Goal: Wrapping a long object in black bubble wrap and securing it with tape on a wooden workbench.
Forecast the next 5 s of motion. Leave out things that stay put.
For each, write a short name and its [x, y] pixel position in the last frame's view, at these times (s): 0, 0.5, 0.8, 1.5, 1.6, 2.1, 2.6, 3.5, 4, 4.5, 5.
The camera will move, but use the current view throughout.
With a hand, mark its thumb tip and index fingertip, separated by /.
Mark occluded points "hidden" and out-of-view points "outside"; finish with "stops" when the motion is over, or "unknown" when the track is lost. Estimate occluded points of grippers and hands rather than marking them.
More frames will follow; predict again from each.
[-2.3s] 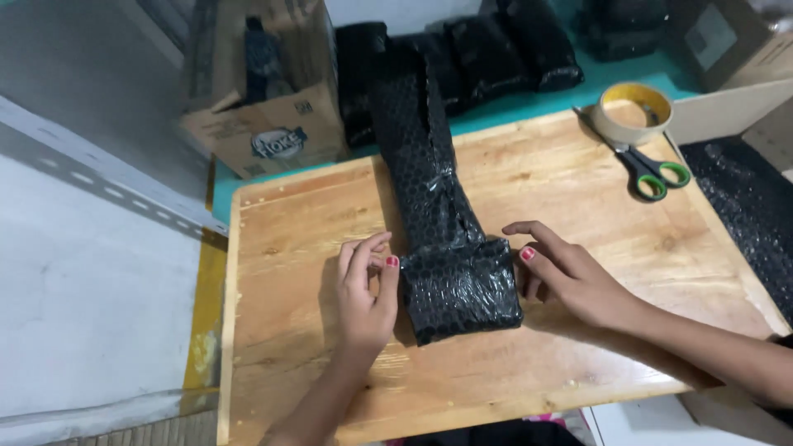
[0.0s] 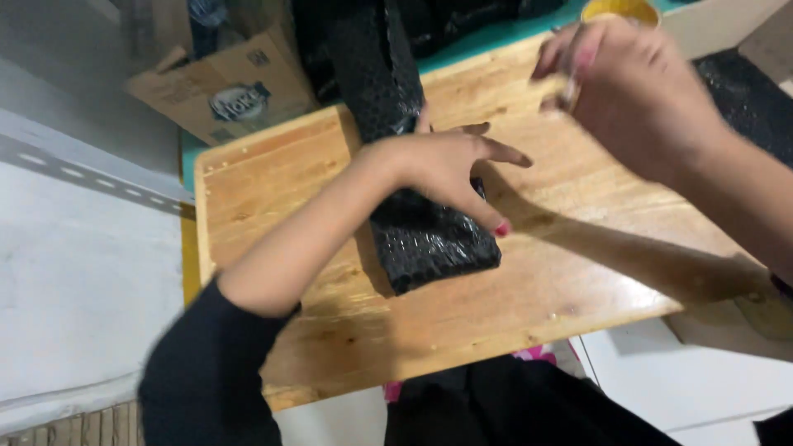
long black bubble-wrapped package: [403, 155] [359, 160] [318, 181] [314, 238] [313, 234] stops
piece of clear tape: [566, 94] [514, 249] [502, 221] [472, 258] [471, 250] [467, 236] hidden hidden hidden [460, 199] [456, 202]
left hand: [509, 230]/[527, 159] [481, 237]/[438, 179] [457, 194]/[406, 174] [461, 238]/[444, 190] [455, 237]/[444, 189] [430, 208]/[435, 208] [417, 215]/[422, 209] [413, 214]/[420, 208] [427, 209]/[421, 207] [434, 214]/[431, 202] [429, 216]/[406, 213]
right hand: [577, 91]/[581, 79] [515, 239]/[519, 253] [509, 217]/[508, 222] [472, 257]/[485, 244] [477, 249]/[488, 239] [474, 235]/[481, 221] [465, 227]/[446, 233] [440, 208]/[453, 213] [432, 193]/[461, 186] [445, 174]/[472, 190] [445, 179]/[439, 200]

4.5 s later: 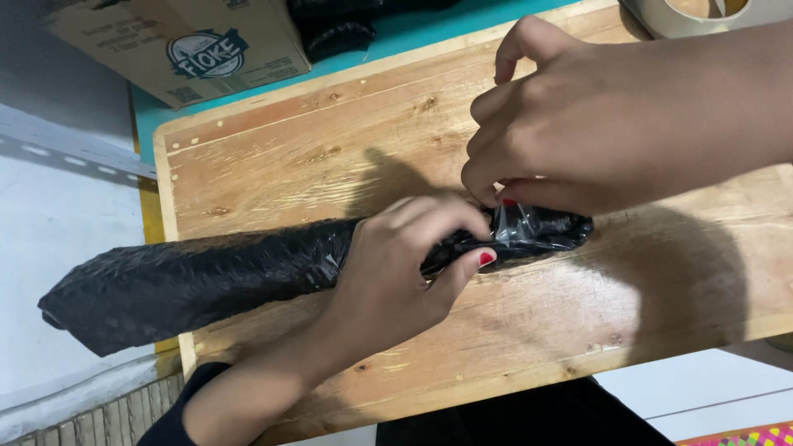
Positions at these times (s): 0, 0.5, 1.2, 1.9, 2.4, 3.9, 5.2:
long black bubble-wrapped package: [312, 258] [313, 253] [313, 250] [310, 257] [315, 196] [345, 190] [347, 177]
left hand: [488, 250]/[482, 232] [480, 252]/[452, 247] [478, 242]/[482, 231] [482, 240]/[475, 224] [484, 170]/[478, 145] [433, 272]/[418, 275] [432, 276]/[409, 286]
right hand: [498, 190]/[528, 211] [494, 194]/[481, 218] [486, 160]/[470, 164] [495, 260]/[482, 214] [502, 215]/[481, 173] [452, 234]/[418, 216] [474, 274]/[430, 256]

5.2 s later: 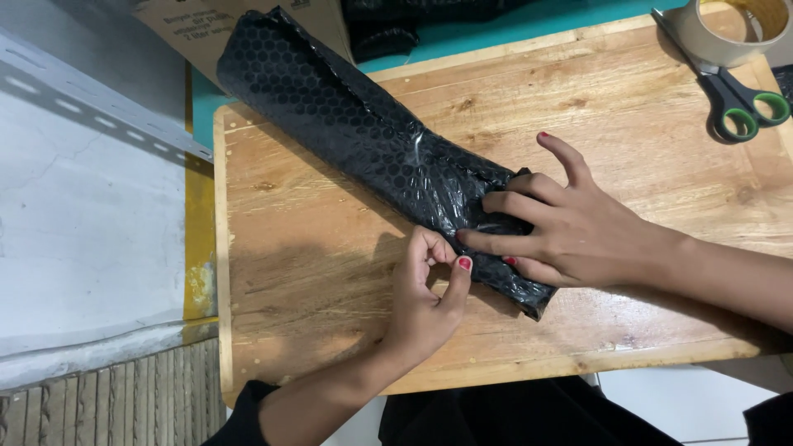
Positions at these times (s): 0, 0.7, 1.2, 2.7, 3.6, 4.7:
long black bubble-wrapped package: [396, 161] [400, 157] [448, 172] [545, 153] [542, 156] [528, 110]
left hand: [465, 259]/[444, 266] [466, 252]/[451, 259] [453, 336]/[394, 262] [349, 239]/[354, 223] [344, 235]/[338, 240] [349, 12]/[350, 20]
right hand: [506, 259]/[466, 240] [532, 288]/[479, 220] [527, 343]/[500, 243] [378, 232]/[388, 209] [375, 234]/[356, 201] outside

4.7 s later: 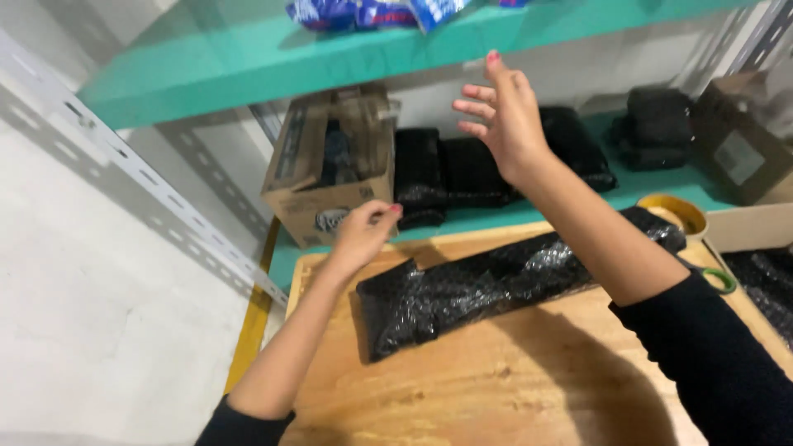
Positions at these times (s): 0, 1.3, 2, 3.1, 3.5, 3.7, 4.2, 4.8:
long black bubble-wrapped package: [520, 275] [520, 275] [528, 278] [506, 318] stops
piece of clear tape: [477, 66] [469, 66] [445, 285] hidden hidden hidden hidden hidden
left hand: [401, 211]/[400, 215] [508, 40]/[499, 35] [391, 283]/[368, 279] [391, 355]/[373, 357] [390, 352]/[369, 358] [388, 351]/[370, 358] [388, 343]/[370, 358] [386, 340]/[374, 356]
right hand: [484, 70]/[484, 74] [481, 86]/[480, 80] [434, 273]/[443, 277] [392, 338]/[400, 351] [386, 339]/[396, 348] [375, 336]/[391, 345] [383, 359]/[392, 344] [384, 326]/[402, 341]

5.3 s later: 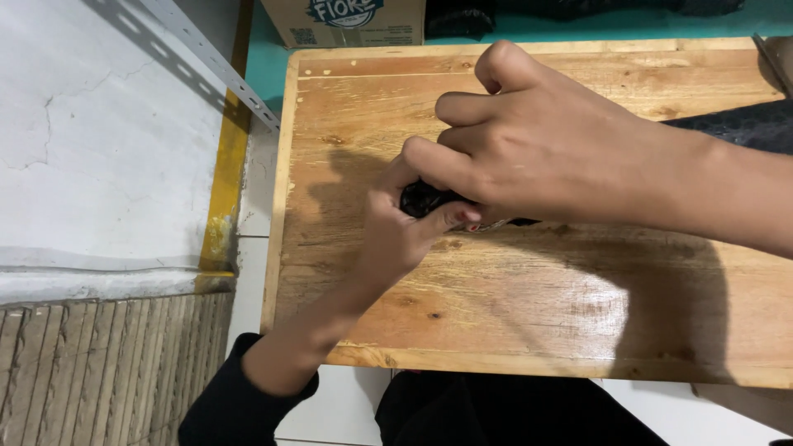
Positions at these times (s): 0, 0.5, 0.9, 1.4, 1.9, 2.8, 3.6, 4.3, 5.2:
long black bubble-wrapped package: [601, 167] [610, 170] [500, 208] [508, 218] [601, 197] [612, 181] [628, 148] [565, 206] [596, 217]
left hand: [479, 206]/[456, 199] [468, 236]/[444, 190] [467, 225]/[445, 197] [474, 231]/[452, 208] [471, 243]/[435, 198] [483, 236]/[471, 177] [461, 197]/[444, 145] [534, 21]/[511, 2] [538, 152]/[566, 82]
right hand: [445, 157]/[453, 151] [459, 209]/[418, 151] [473, 185]/[452, 168] [497, 174]/[496, 200] [469, 195]/[476, 197] [465, 184]/[454, 188] [695, 155]/[712, 74] [637, 302]/[645, 220] [668, 258]/[640, 217]

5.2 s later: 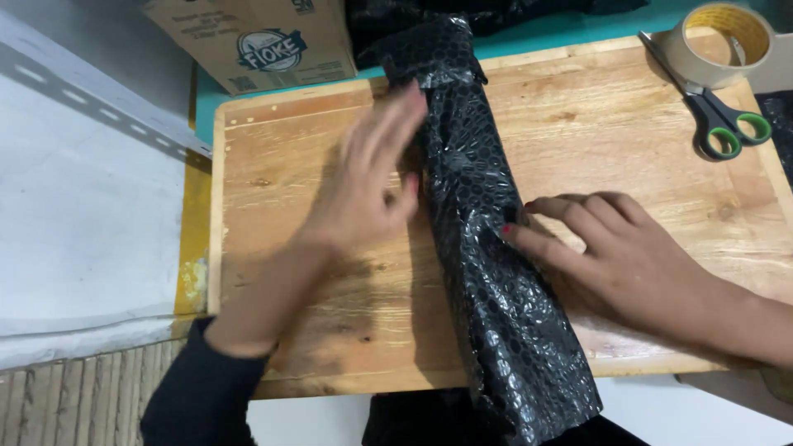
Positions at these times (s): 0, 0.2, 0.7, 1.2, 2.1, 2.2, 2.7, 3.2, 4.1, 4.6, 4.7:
long black bubble-wrapped package: [483, 229] [483, 232] [478, 218] [476, 218] [480, 219] [480, 220] [473, 218] [475, 217] [475, 217] [478, 215] [478, 211]
left hand: [419, 176]/[425, 111] [427, 286]/[427, 257] [448, 326]/[456, 278] [457, 336]/[457, 251] [455, 347]/[472, 261] [454, 343]/[471, 260] [434, 305]/[469, 260] [448, 260]/[462, 260] [444, 256]/[464, 259] [454, 256]/[462, 252] [453, 258]/[457, 245]
right hand: [553, 260]/[513, 226] [560, 266]/[504, 242] [526, 279]/[475, 273] [534, 292]/[487, 282] [557, 440]/[499, 362] [545, 428]/[501, 373] [572, 278]/[529, 256] [526, 255]/[491, 242] [525, 239]/[491, 238] [539, 251]/[512, 238] [546, 225]/[522, 223]

